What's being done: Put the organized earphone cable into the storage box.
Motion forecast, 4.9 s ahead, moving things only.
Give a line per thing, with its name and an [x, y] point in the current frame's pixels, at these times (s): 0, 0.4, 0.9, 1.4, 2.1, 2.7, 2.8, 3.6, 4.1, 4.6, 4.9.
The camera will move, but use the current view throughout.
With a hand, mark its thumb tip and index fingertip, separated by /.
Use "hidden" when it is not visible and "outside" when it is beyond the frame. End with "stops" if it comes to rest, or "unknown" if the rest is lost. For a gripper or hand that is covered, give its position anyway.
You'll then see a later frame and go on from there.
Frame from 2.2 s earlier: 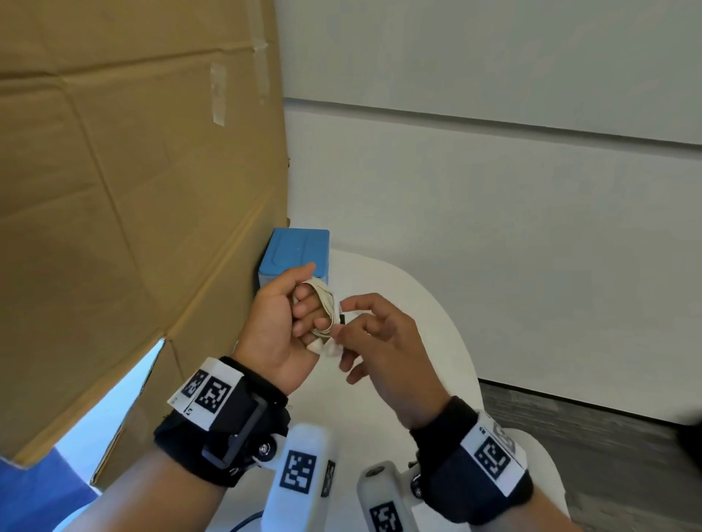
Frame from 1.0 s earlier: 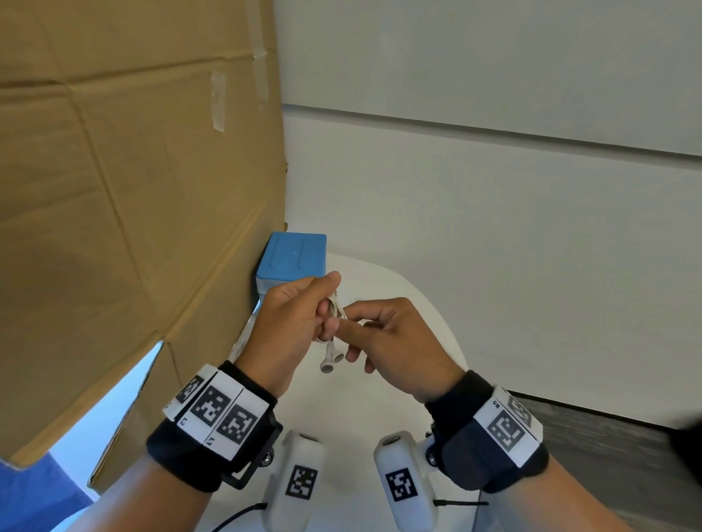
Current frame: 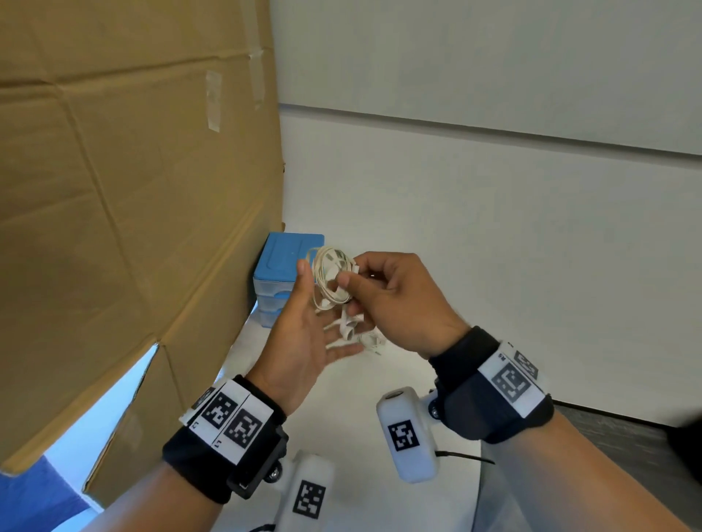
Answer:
white coiled earphones: [332, 276] [359, 259] [345, 329] [355, 331] [339, 310] [342, 296] [342, 302] [352, 310] [352, 313] [345, 318] [340, 306]
left hand: [305, 264]/[360, 275] [362, 319]/[367, 297] [357, 317]/[363, 313] [364, 327]/[369, 318] [334, 312]/[345, 303] [343, 310]/[348, 300] [351, 324]/[347, 308] [347, 323]/[351, 317] [350, 341]/[352, 323] [338, 311]/[342, 313] [330, 305]/[336, 302]
right hand: [342, 276]/[343, 291] [370, 257]/[371, 276] [352, 315]/[355, 324] [363, 322]/[371, 328] [352, 303]/[352, 304] [353, 287]/[352, 283] [352, 289]/[347, 287] [356, 310]/[355, 313] [353, 311]/[356, 315] [346, 331]/[340, 332] [348, 309]/[350, 299]

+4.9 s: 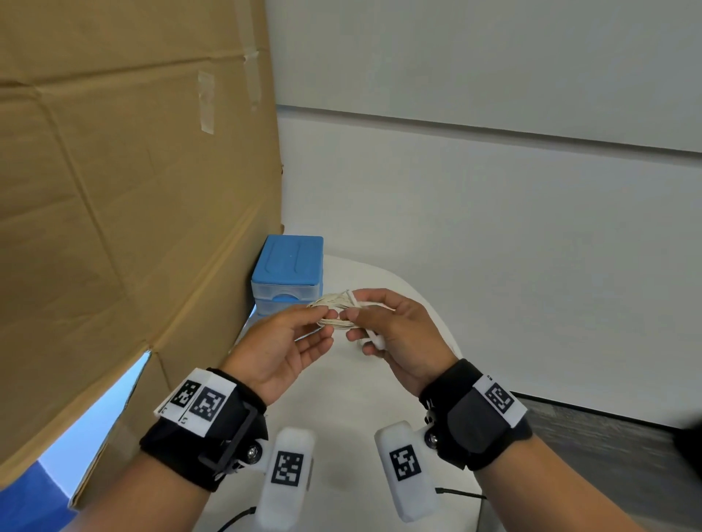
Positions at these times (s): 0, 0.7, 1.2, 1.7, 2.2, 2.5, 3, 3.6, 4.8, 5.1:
white coiled earphones: [339, 309] [338, 299] [330, 271] [297, 280] [278, 309] [283, 307] [287, 288] hidden hidden hidden
white coiled earphones: [373, 344] [373, 344] [373, 344] [373, 344] [373, 344] [373, 344] [373, 344] [373, 344] [312, 304] [292, 313]
clear plastic drawer: [286, 292] [286, 292] [285, 288] [287, 308] [277, 318] [277, 318] [291, 295] [297, 278] stops
clear plastic drawer: [276, 307] [276, 307] [276, 307] [276, 307] [276, 307] [276, 307] [276, 307] [298, 310] [290, 324] [290, 324]
left hand: [328, 309]/[335, 306] [327, 299]/[327, 301] [281, 272]/[291, 290] [304, 298]/[304, 309] [299, 311]/[300, 321] [303, 314]/[303, 322] [299, 295]/[304, 309] [306, 305]/[311, 320] [305, 323]/[307, 332] [308, 330]/[309, 335]
right hand: [347, 313]/[348, 302] [353, 300]/[352, 295] [346, 267]/[343, 264] [312, 275]/[308, 276] [293, 298]/[288, 301] [290, 298]/[286, 292] [337, 258]/[338, 260] [364, 302]/[373, 301] [321, 298]/[329, 297] [296, 305]/[300, 305]

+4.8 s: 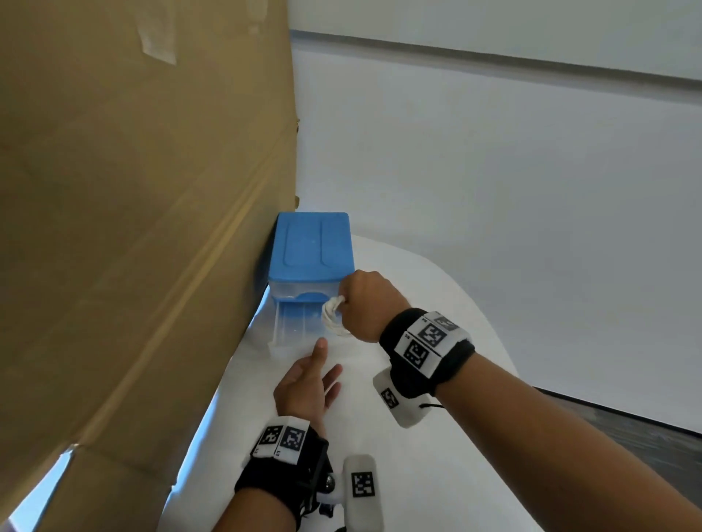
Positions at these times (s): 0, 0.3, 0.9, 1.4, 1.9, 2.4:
white coiled earphones: [333, 315] [308, 324] hidden hidden hidden hidden
white coiled earphones: [404, 356] [404, 356] [404, 356] [395, 350] [319, 338] hidden
clear plastic drawer: [308, 348] [308, 348] [312, 307] stops
clear plastic drawer: [320, 326] [320, 326] [320, 326] [321, 333] [311, 352] [323, 320]
left hand: [324, 340]/[327, 350] [329, 349]/[329, 355] [314, 304]/[322, 317] [328, 332]/[337, 347] [333, 355]/[343, 375] [353, 334]/[340, 319]
right hand: [345, 307]/[357, 308] [313, 313]/[318, 313] [409, 338]/[417, 331] [397, 339]/[405, 344] [329, 325]/[335, 320] [381, 320]/[383, 321]

